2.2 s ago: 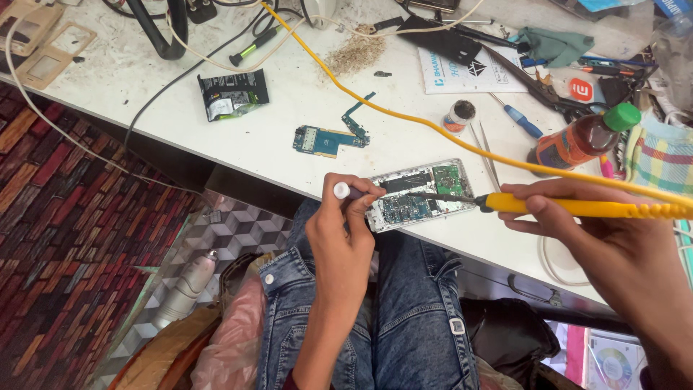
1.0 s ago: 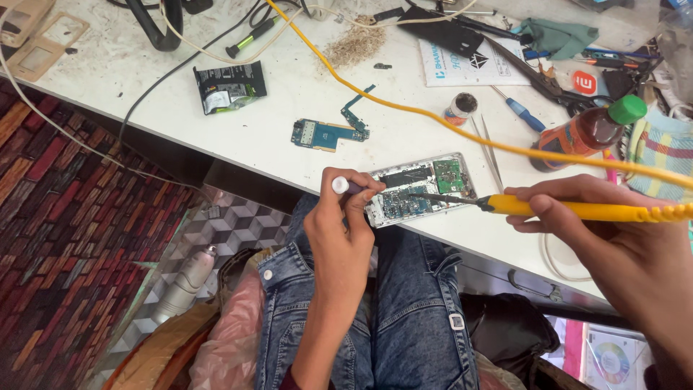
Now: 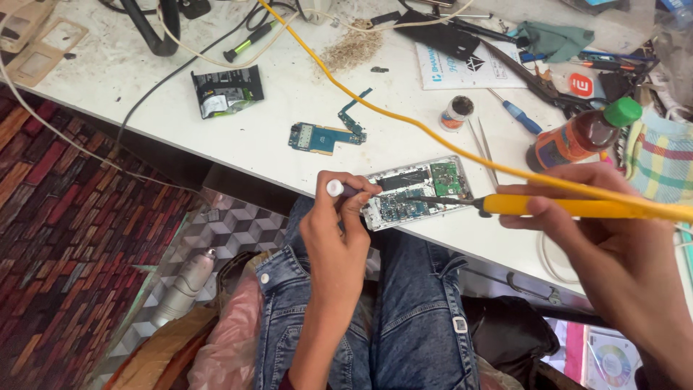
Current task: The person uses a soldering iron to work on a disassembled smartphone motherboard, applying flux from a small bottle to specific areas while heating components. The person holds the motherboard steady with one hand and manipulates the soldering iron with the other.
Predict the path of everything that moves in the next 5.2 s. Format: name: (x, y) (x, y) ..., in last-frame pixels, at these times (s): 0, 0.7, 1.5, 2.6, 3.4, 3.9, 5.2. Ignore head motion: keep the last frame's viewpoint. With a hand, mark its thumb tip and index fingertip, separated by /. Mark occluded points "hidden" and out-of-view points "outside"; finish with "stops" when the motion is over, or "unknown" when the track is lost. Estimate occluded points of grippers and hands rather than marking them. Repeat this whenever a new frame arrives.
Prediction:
yellow soldering iron: (520, 205) (521, 195) (527, 194) (536, 192) (536, 191) (526, 195) (538, 197)
right hand: (541, 200)/(539, 182) (545, 187)/(538, 183) (552, 182)/(546, 180) (566, 179)/(564, 182) (564, 179)/(560, 181) (549, 183)/(545, 183) (570, 183)/(565, 184)

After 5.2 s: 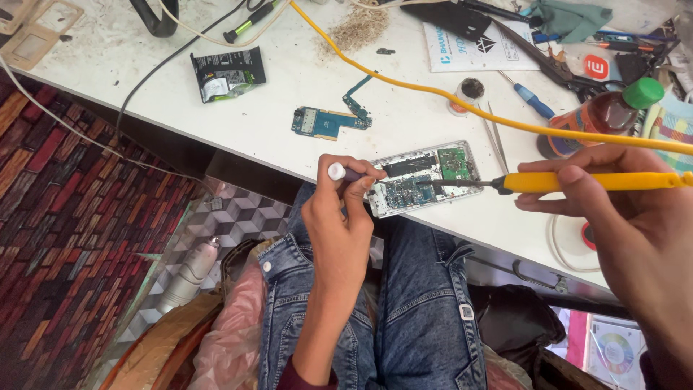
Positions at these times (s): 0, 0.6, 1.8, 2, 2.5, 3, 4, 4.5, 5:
yellow soldering iron: (540, 182) (539, 188) (535, 187) (536, 186) (537, 183) (537, 184) (544, 181) (579, 175) (541, 182)
right hand: (572, 168)/(567, 169) (569, 173)/(571, 170) (561, 176)/(555, 167) (568, 172)/(559, 164) (571, 169)/(562, 164) (570, 171)/(563, 169) (580, 168)/(567, 163) (610, 152)/(593, 147) (579, 163)/(567, 164)

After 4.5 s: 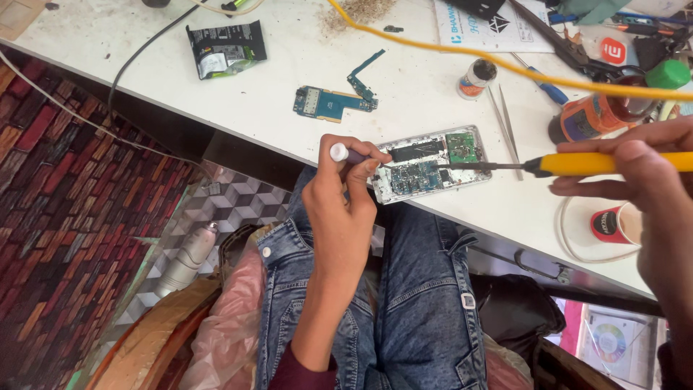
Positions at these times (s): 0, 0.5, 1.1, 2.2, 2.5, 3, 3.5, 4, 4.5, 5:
yellow soldering iron: (585, 164) (545, 169) (555, 166) (572, 172) (567, 174) (566, 176) (560, 183) (545, 194) (540, 194) (538, 196)
right hand: (618, 140)/(601, 135) (586, 151)/(574, 152) (594, 144)/(583, 145) (616, 150)/(592, 148) (606, 152)/(589, 153) (605, 154)/(584, 156) (602, 162)/(590, 158) (573, 173)/(568, 171) (576, 178)/(569, 180) (566, 180)/(560, 186)

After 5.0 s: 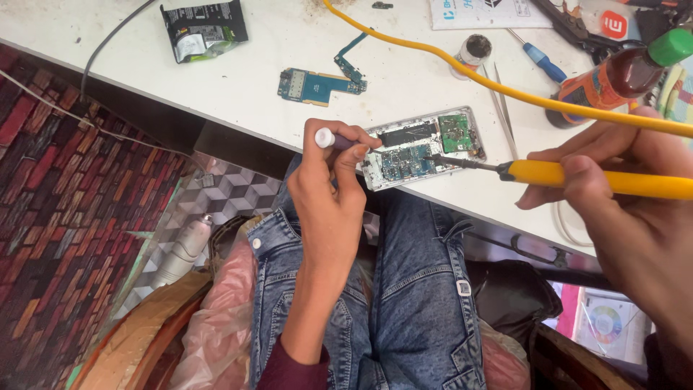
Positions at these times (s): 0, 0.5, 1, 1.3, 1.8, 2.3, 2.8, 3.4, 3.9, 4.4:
yellow soldering iron: (547, 173) (534, 184) (557, 175) (562, 154) (549, 172) (543, 180) (535, 193) (559, 169) (595, 106) (546, 96)
right hand: (578, 154)/(571, 162) (537, 183)/(542, 182) (578, 154)/(586, 178) (580, 139)/(575, 146) (570, 154)/(561, 159) (561, 161)/(554, 168) (529, 201)/(531, 193) (550, 153)/(556, 156) (615, 113)/(603, 100) (544, 101)/(557, 80)

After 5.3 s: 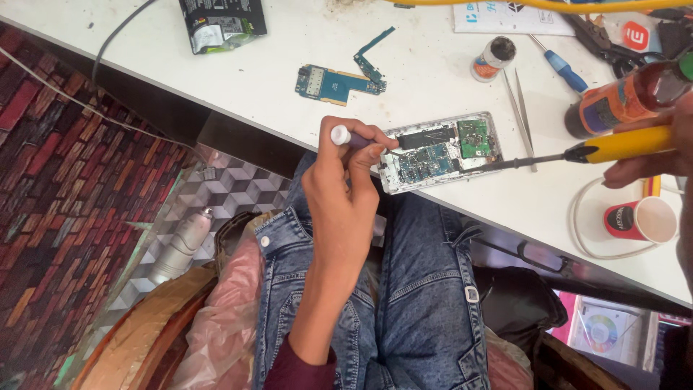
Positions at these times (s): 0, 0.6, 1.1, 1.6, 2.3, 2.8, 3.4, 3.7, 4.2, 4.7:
yellow soldering iron: (623, 145) (605, 129) (593, 132) (589, 134) (548, 170) (530, 192) (545, 177) (563, 175) (565, 179) (575, 180)
purple screwdriver with white cap: (356, 140) (355, 140) (354, 141) (355, 143) (354, 144) (352, 143) (377, 150) (369, 143) (381, 173) (366, 161)
left hand: (366, 140)/(368, 136) (363, 141)/(367, 137) (362, 141)/(366, 137) (362, 142)/(366, 140) (360, 144)/(365, 142) (360, 143)/(365, 140) (371, 158)/(385, 141) (370, 151)/(379, 141) (376, 176)/(391, 159) (369, 160)/(379, 151)
right hand: (668, 112)/(620, 130) (649, 88)/(605, 103) (639, 91)/(596, 108) (633, 99)/(616, 101) (565, 151)/(581, 158) (526, 175)/(547, 188) (549, 163)/(554, 169) (573, 164)/(568, 165) (579, 174)/(573, 174) (589, 178)/(585, 177)

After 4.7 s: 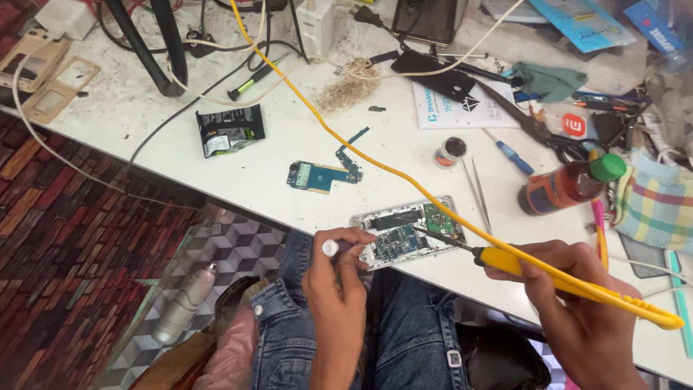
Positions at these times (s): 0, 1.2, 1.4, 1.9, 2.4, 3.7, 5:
yellow soldering iron: (518, 266) (520, 264) (525, 263) (526, 261) (538, 263) (552, 252) (555, 252)
purple screwdriver with white cap: (344, 246) (350, 243) (350, 243) (352, 243) (355, 244) stops
right hand: (528, 266)/(525, 264) (543, 268)/(542, 263) (548, 265)/(550, 260) (551, 262)/(553, 256) (571, 254)/(571, 250) (593, 242)/(578, 242) (596, 241)/(579, 239)

